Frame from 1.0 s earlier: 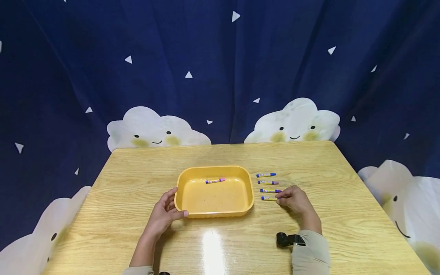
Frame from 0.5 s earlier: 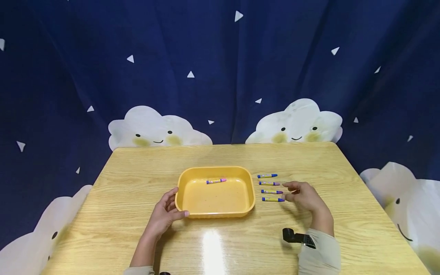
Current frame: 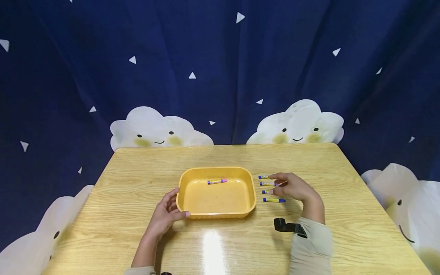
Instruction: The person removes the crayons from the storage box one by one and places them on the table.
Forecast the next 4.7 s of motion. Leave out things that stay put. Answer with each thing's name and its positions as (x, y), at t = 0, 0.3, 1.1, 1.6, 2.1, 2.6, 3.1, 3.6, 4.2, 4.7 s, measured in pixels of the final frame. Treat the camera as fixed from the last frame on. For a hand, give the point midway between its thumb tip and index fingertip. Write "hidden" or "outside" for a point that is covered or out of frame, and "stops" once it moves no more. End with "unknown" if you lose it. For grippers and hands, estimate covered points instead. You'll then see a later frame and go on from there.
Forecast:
pink crayon: (217, 182) (217, 182) (217, 182) (217, 182) (216, 182) (216, 184) (217, 189) (214, 190) (224, 193) (241, 194)
right hand: (271, 184) (258, 181) (231, 178) (224, 182) (221, 184) (221, 188) (222, 190) (220, 189) (231, 191) (250, 193)

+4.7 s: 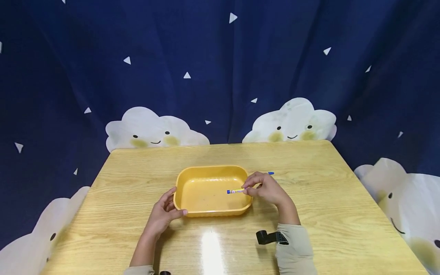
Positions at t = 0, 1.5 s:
pink crayon: (237, 191) (272, 208)
right hand: (246, 190) (279, 208)

